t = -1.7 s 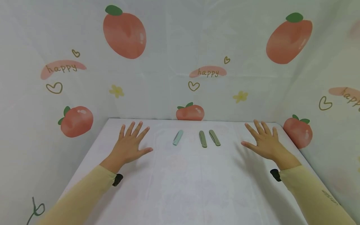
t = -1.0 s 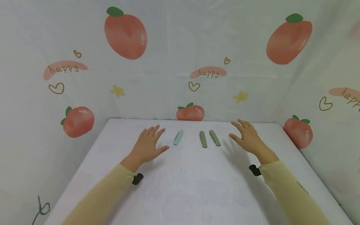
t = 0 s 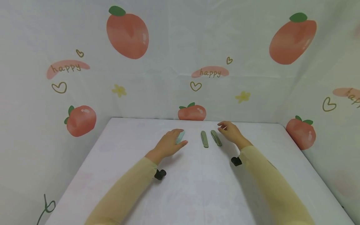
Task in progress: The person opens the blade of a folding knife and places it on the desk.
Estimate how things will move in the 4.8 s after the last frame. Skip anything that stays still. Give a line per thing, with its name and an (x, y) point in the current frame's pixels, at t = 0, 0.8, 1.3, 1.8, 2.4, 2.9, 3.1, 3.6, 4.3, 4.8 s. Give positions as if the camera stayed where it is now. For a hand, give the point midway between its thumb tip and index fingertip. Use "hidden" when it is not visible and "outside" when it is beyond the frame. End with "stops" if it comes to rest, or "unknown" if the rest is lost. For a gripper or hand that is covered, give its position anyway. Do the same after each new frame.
olive green folding knife: (217, 138) (216, 139) (218, 144) (218, 147) (215, 147) (211, 151) (210, 154) (210, 156) (210, 156) (209, 159)
left hand: (184, 136) (190, 138) (197, 141) (204, 144) (209, 148) (208, 154) (208, 156) (208, 157) (205, 157) (202, 157)
right hand: (218, 127) (212, 135) (214, 139) (215, 141) (213, 139) (209, 143) (208, 144) (208, 146) (209, 147) (211, 151)

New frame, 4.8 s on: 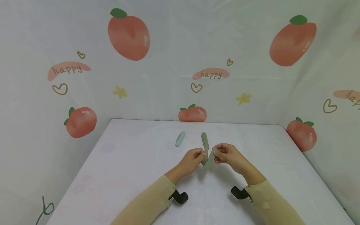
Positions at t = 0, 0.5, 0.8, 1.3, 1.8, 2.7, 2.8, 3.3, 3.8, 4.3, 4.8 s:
olive green folding knife: (210, 160) (208, 160) (208, 160) (208, 167) (207, 172) (207, 150) (207, 148) (206, 144) (207, 148) (206, 156) (208, 160)
left hand: (203, 158) (197, 154) (197, 153) (195, 159) (193, 162) (187, 148) (187, 147) (187, 145) (188, 151) (188, 158) (189, 164)
right hand: (212, 153) (216, 154) (218, 154) (216, 159) (215, 163) (220, 147) (221, 146) (221, 142) (221, 147) (222, 158) (223, 162)

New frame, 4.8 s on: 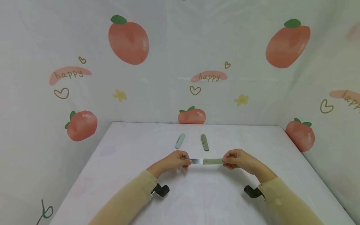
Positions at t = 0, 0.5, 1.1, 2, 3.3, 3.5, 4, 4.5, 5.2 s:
olive green folding knife: (207, 161) (209, 162) (217, 163) (221, 166) stops
left hand: (189, 165) (191, 165) (190, 157) (193, 143) (202, 145) (202, 147) (202, 152) stops
right hand: (222, 163) (225, 162) (232, 164) (237, 168) (242, 163) (243, 162) (236, 159) (223, 151) (212, 142)

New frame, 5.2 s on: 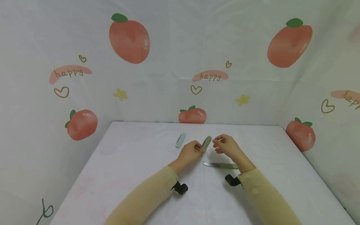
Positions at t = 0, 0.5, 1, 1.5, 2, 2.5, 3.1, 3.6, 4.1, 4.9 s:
olive green folding knife: (205, 144) (205, 149) (202, 154) (200, 160) (200, 159) (200, 158) (199, 155) (198, 159) (197, 162) (197, 158)
left hand: (202, 151) (201, 155) (199, 157) (198, 158) (197, 155) (190, 151) (185, 149) (185, 152) (184, 154) (181, 151)
right hand: (212, 142) (208, 143) (203, 147) (200, 151) (203, 150) (208, 150) (212, 152) (210, 154) (208, 159) (209, 155)

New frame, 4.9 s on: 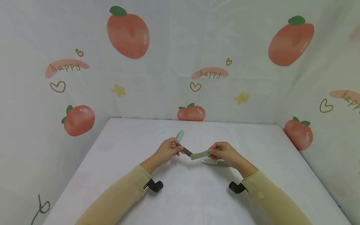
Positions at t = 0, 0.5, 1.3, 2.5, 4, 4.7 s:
olive green folding knife: (196, 156) (195, 147) (195, 144) (198, 151) (199, 155) (199, 155)
left hand: (180, 149) (177, 144) (178, 143) (181, 153) (175, 137) (177, 137)
right hand: (208, 153) (208, 146) (209, 145) (212, 153) (212, 156) (213, 156)

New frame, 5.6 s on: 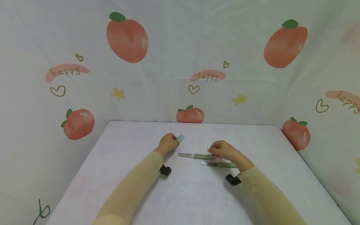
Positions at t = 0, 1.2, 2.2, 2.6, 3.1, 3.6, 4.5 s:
light blue folding knife: (179, 139) (188, 143) (192, 149) (191, 161) (191, 163) (192, 159) (194, 157)
left hand: (176, 142) (185, 146) (190, 153) (190, 159) (189, 160) (187, 154) (182, 151)
right hand: (208, 153) (198, 144) (193, 146) (191, 152) (191, 154) (195, 150) (202, 150)

